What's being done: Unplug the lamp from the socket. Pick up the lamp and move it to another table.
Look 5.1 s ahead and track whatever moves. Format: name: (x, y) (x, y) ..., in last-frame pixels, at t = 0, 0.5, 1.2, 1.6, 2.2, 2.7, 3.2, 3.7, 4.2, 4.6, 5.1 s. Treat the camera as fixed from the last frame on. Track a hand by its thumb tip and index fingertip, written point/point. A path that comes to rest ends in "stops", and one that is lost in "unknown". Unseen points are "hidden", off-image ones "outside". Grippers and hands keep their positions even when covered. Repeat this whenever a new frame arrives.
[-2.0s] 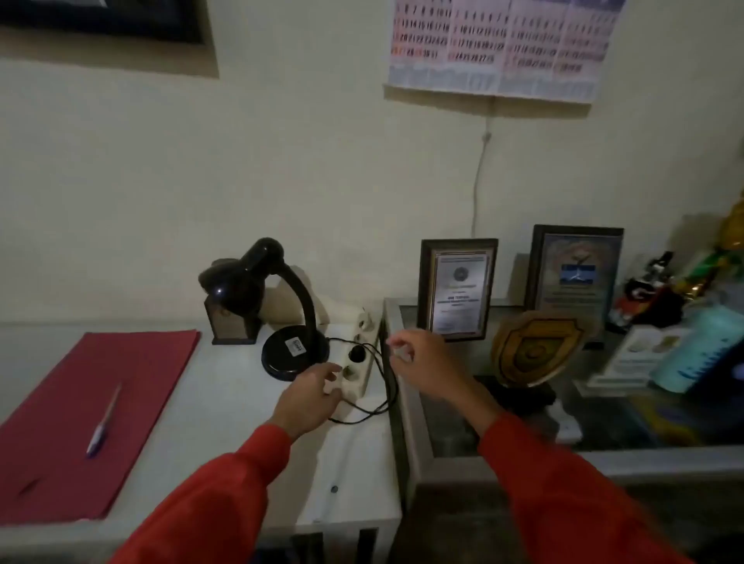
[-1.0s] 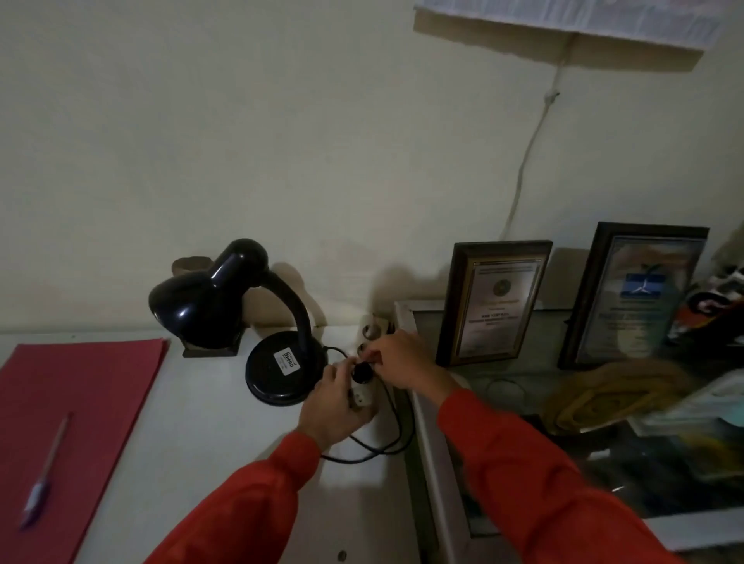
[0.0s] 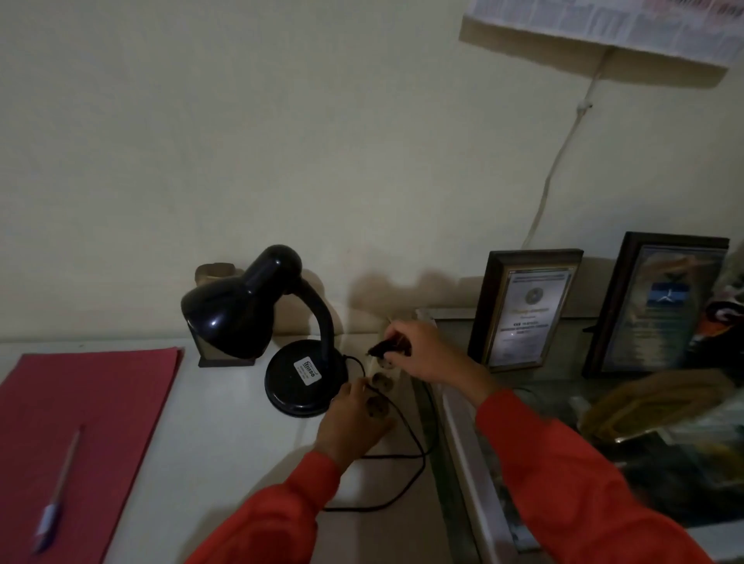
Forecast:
black desk lamp: (273, 326) (273, 326) (283, 325) (270, 342) (249, 343) (256, 352) (252, 350) (257, 356) (280, 348) (485, 490) hidden
black two-pin plug with cord: (386, 348) (380, 319) (359, 298) (351, 300) (351, 335) (356, 348) (374, 342) (393, 350) (522, 335) outside hidden
left hand: (392, 414)/(368, 378) (358, 326)/(315, 318) (297, 293)/(274, 252) (261, 318)/(283, 272) (304, 311)/(244, 259) (275, 305)/(245, 258) (267, 311)/(214, 280) (280, 308)/(234, 281) (288, 301)/(211, 220) (572, 477)/(517, 332) unknown
right hand: (385, 354)/(382, 344) (379, 326)/(370, 308) (357, 303)/(351, 292) (350, 307)/(341, 292) (350, 343)/(340, 330) (355, 356)/(347, 340) (373, 355)/(364, 338) (394, 362)/(390, 348) (516, 344)/(512, 325) outside unknown

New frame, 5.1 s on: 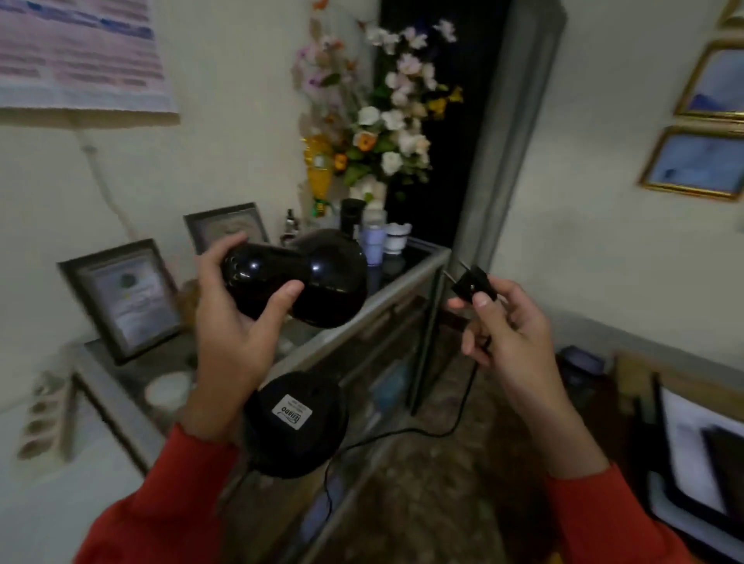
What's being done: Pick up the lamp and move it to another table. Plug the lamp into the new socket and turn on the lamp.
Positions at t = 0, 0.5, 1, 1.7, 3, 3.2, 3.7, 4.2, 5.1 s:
black desk lamp: (295, 343) (566, 362) outside outside outside outside outside outside outside
black two-pin plug with cord: (472, 285) outside outside hidden hidden hidden outside outside outside
left hand: (296, 290)/(254, 242) (606, 315)/(582, 259) outside outside outside outside outside outside outside
right hand: (474, 293)/(466, 284) outside outside unknown

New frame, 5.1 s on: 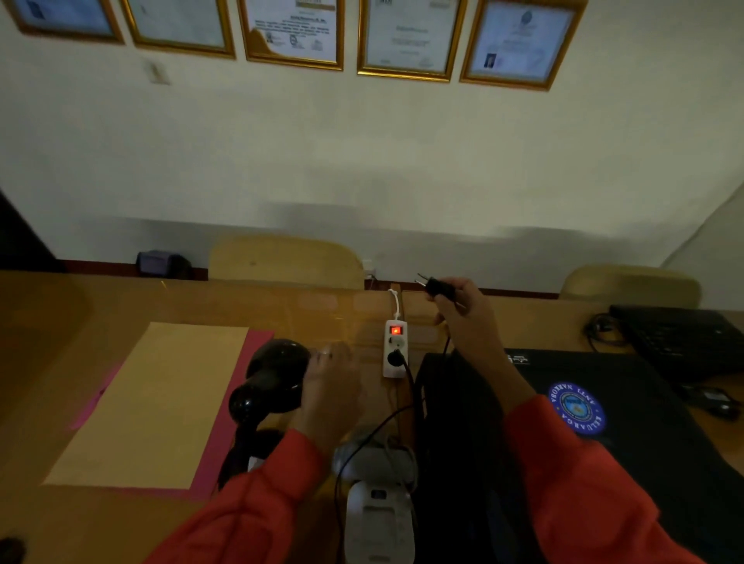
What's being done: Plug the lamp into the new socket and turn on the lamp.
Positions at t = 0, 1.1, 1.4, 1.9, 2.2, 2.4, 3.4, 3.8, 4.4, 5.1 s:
black desk lamp: (262, 409) (262, 409) (262, 409) (262, 409) (262, 409) (262, 409) (262, 409) (273, 418) stops
black two-pin plug with cord: (439, 290) (399, 339) (397, 340) stops
left hand: (356, 377)/(351, 357) (373, 405)/(376, 387) (373, 410)/(376, 385) (373, 404)/(376, 379) (373, 408)/(376, 382) (370, 403)/(374, 381) (267, 532)/(281, 531) (244, 505)/(243, 473) (252, 473)/(263, 445) (254, 512)/(274, 472)
right hand: (438, 296)/(436, 285) (401, 332)/(398, 331) (404, 325)/(397, 329) (401, 329)/(390, 331) (396, 334)/(395, 336) (395, 332)/(391, 332) (320, 507)/(332, 496) (323, 485)/(327, 476) (333, 461)/(336, 436) (245, 414)/(283, 383)

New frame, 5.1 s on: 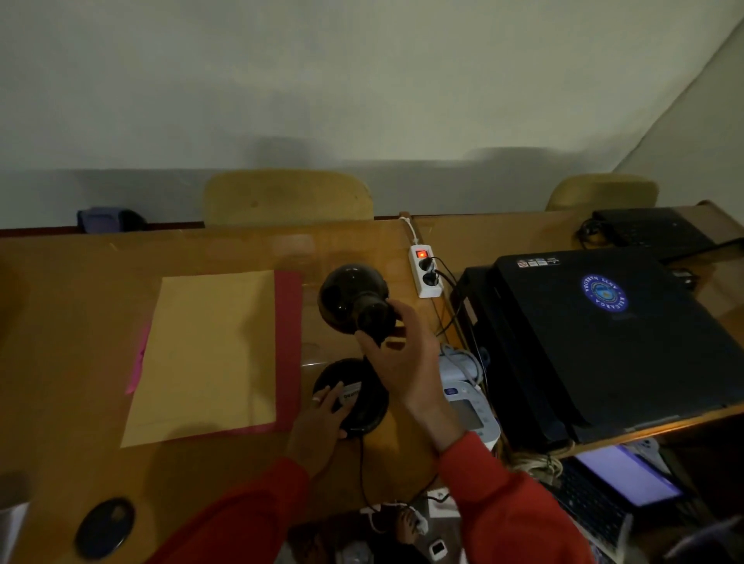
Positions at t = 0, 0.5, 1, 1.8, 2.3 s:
black desk lamp: (355, 343) (372, 378) (385, 394) (372, 395) (368, 394)
left hand: (344, 428)/(351, 393) (363, 485)/(375, 448) (384, 470)/(394, 438) (383, 478)/(386, 440) (383, 468)/(375, 426)
right hand: (359, 335)/(385, 302) (406, 379)/(401, 330) (420, 396)/(414, 346) (446, 414)/(448, 369) (407, 538)/(394, 484)

